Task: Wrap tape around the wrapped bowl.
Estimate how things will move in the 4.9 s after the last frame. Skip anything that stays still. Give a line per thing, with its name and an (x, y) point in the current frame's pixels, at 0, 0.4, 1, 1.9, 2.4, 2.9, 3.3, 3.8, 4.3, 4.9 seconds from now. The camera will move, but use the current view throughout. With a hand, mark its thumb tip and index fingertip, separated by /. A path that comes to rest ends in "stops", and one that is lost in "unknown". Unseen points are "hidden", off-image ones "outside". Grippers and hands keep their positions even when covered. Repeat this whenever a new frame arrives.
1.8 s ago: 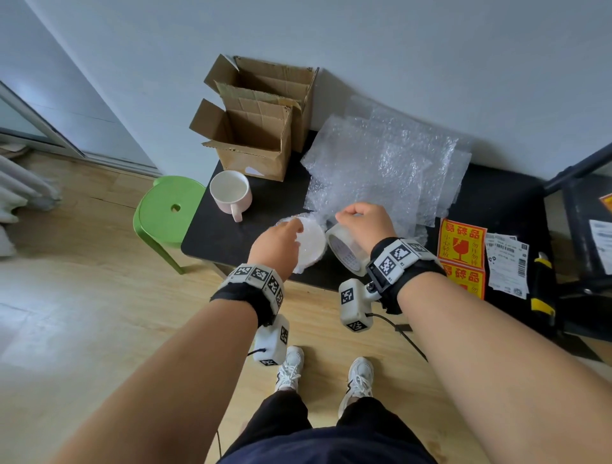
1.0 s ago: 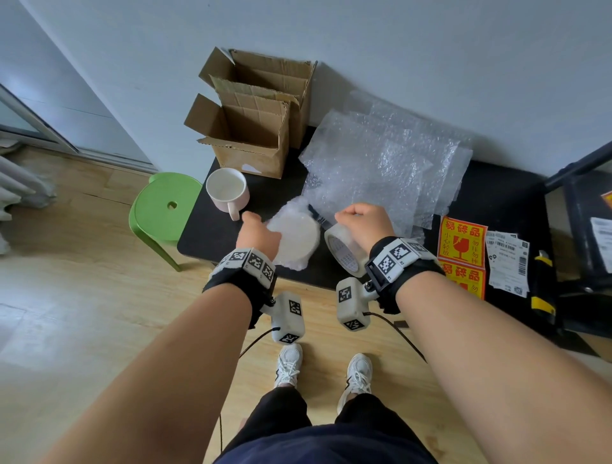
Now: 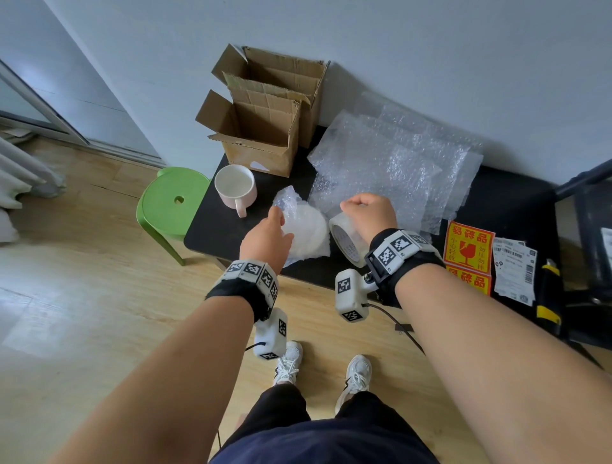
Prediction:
bubble-wrapped white bowl: (303, 228) (306, 227) (306, 234) (288, 229) (288, 229) (288, 229) (288, 229) (288, 229) (284, 232) (291, 232)
roll of clear tape: (348, 239) (346, 241) (345, 239) (311, 239) (300, 234) (305, 229) (308, 230) (307, 231) (306, 230) (310, 226)
left hand: (289, 233)/(281, 221) (309, 239)/(297, 223) (277, 253)/(294, 226) (270, 225)/(284, 225) (278, 201)/(279, 205) (269, 185)/(273, 193) (265, 195)/(265, 203) (279, 209)/(275, 222) (277, 217)/(284, 211) (275, 228)/(287, 208)
right hand: (344, 202)/(342, 208) (342, 206)/(340, 210) (340, 204)/(339, 209) (305, 205)/(302, 213) (297, 199)/(302, 212) (302, 195)/(306, 193) (296, 203)/(309, 202) (296, 194)/(306, 200) (297, 192)/(306, 198) (304, 199)/(320, 216)

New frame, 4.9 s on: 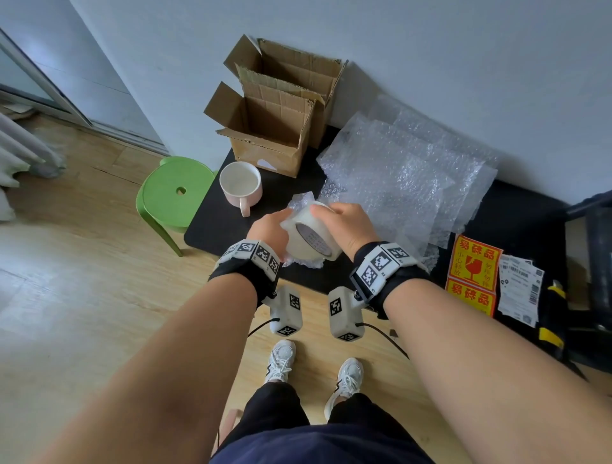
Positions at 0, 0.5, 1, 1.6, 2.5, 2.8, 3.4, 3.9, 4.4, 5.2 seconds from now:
bubble-wrapped white bowl: (295, 237) (309, 238) (306, 233) (328, 189) (443, 198) (457, 210) (520, 235) (527, 231) (515, 215) (382, 210)
roll of clear tape: (317, 233) (342, 262) (347, 276) (384, 237) (478, 250) (486, 256) (570, 274) (582, 269) (577, 253) (444, 235)
yellow and black utility knife: (554, 314) (554, 314) (554, 314) (554, 314) (554, 314) (554, 314) (563, 293) (561, 283) (567, 243) (465, 210)
left hand: (279, 231)/(293, 210) (280, 228)/(295, 207) (276, 232)/(288, 217) (318, 187)/(294, 177) (420, 173)/(397, 171) (433, 191)/(408, 190) (491, 215)/(463, 214) (494, 212)/(467, 213) (480, 196)/(450, 197) (358, 197)/(342, 208)
right hand: (312, 204)/(328, 223) (324, 230)/(340, 239) (321, 247)/(342, 262) (353, 202)/(380, 225) (455, 216)/(464, 239) (476, 221)/(469, 234) (558, 312)/(571, 296) (556, 301)/(563, 288) (574, 251)/(561, 241) (471, 213)/(465, 210)

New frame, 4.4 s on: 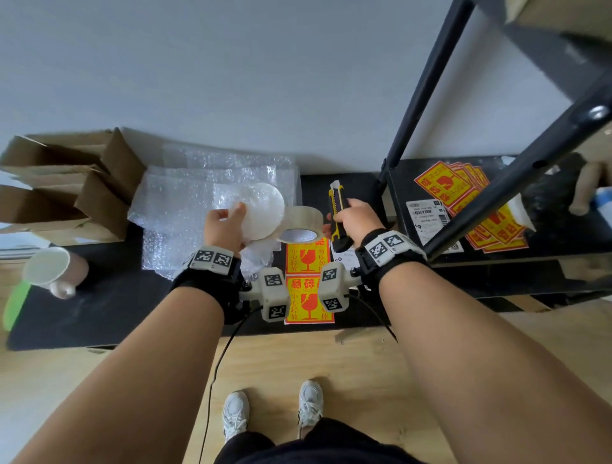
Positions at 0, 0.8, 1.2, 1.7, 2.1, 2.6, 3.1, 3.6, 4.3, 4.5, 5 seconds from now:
bubble-wrapped white bowl: (258, 210) (142, 250) (122, 274) (113, 283) (101, 284) (91, 291) (82, 294) (86, 290) (99, 284) (96, 285) (92, 284)
roll of clear tape: (300, 225) (190, 252) (168, 266) (149, 270) (149, 270) (149, 270) (149, 270) (149, 270) (149, 270) (142, 269) (142, 274)
yellow and black utility knife: (338, 212) (230, 220) (187, 253) (167, 252) (160, 259) (146, 281) (146, 283) (178, 252) hidden hidden hidden
left hand: (241, 203)/(230, 211) (139, 243)/(145, 256) (125, 275)/(134, 284) (113, 274)/(113, 280) (144, 273)/(126, 263) (140, 269)/(133, 268) (142, 270)/(137, 275) (131, 269)/(132, 256) (145, 269)/(140, 270) (140, 272)/(141, 271) (148, 279)/(141, 272)
right hand: (338, 217)/(330, 212) (231, 221)/(231, 220) (183, 250)/(183, 246) (165, 249)/(161, 250) (157, 257)/(158, 259) (149, 283)/(146, 278) (154, 286)/(159, 276) (179, 248)/(185, 244) (201, 250)/(204, 238) (157, 264)/(164, 259) (157, 275)/(157, 264)

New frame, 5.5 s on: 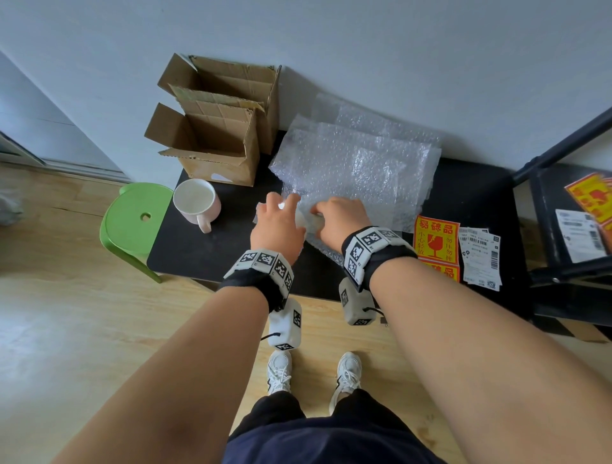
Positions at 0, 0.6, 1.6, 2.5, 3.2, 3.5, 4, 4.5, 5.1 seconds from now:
bubble-wrapped white bowl: (290, 218) (277, 215) (300, 225) stops
roll of clear tape: (313, 220) (354, 198) (365, 198) (372, 199) (377, 193) (387, 192) (392, 189) stops
left hand: (300, 228)/(295, 198) (293, 222)/(296, 207) (345, 189)/(342, 173) (355, 200)/(353, 187) (351, 172)/(355, 189) (368, 181)/(364, 191) (372, 180)/(368, 190) stops
right hand: (320, 223)/(310, 208) (336, 216)/(337, 212) (371, 202)/(356, 186) (378, 203)/(365, 181) (383, 209)/(371, 196) (384, 191)/(379, 185) (388, 196)/(386, 190) (392, 205)/(383, 192) (388, 200)/(379, 189)

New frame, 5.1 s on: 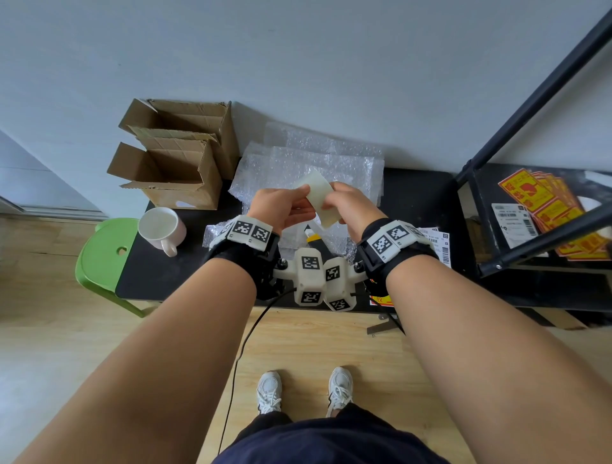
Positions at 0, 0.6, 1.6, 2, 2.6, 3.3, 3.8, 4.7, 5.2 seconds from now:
roll of clear tape: (319, 198) (321, 198) (319, 198) (318, 198) (323, 194) (311, 190) stops
left hand: (309, 189)/(308, 200) (312, 191)/(311, 202) (305, 180)/(309, 199) (312, 202)/(312, 205) (320, 201)/(318, 202) (314, 180)/(311, 196) (317, 187)/(317, 195) (303, 199)/(309, 199) (300, 194)/(306, 196)
right hand: (325, 207)/(316, 199) (330, 211)/(323, 202) (336, 211)/(318, 191) (339, 215)/(319, 190) (339, 201)/(326, 192) (330, 209)/(315, 187) (334, 206)/(319, 182) (328, 207)/(311, 187) (323, 206)/(309, 186)

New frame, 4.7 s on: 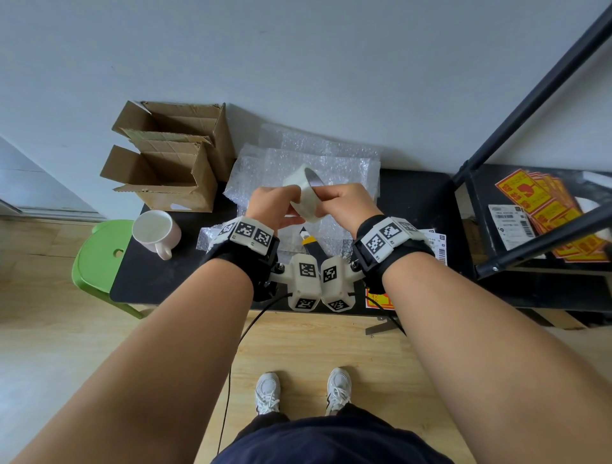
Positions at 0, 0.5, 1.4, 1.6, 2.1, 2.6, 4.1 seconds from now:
left hand: (297, 203)/(302, 202) (293, 197)/(299, 199) (289, 196)/(296, 196) (290, 196)/(294, 193) (291, 204)/(293, 198) (289, 204)/(293, 196) (297, 184)/(297, 178)

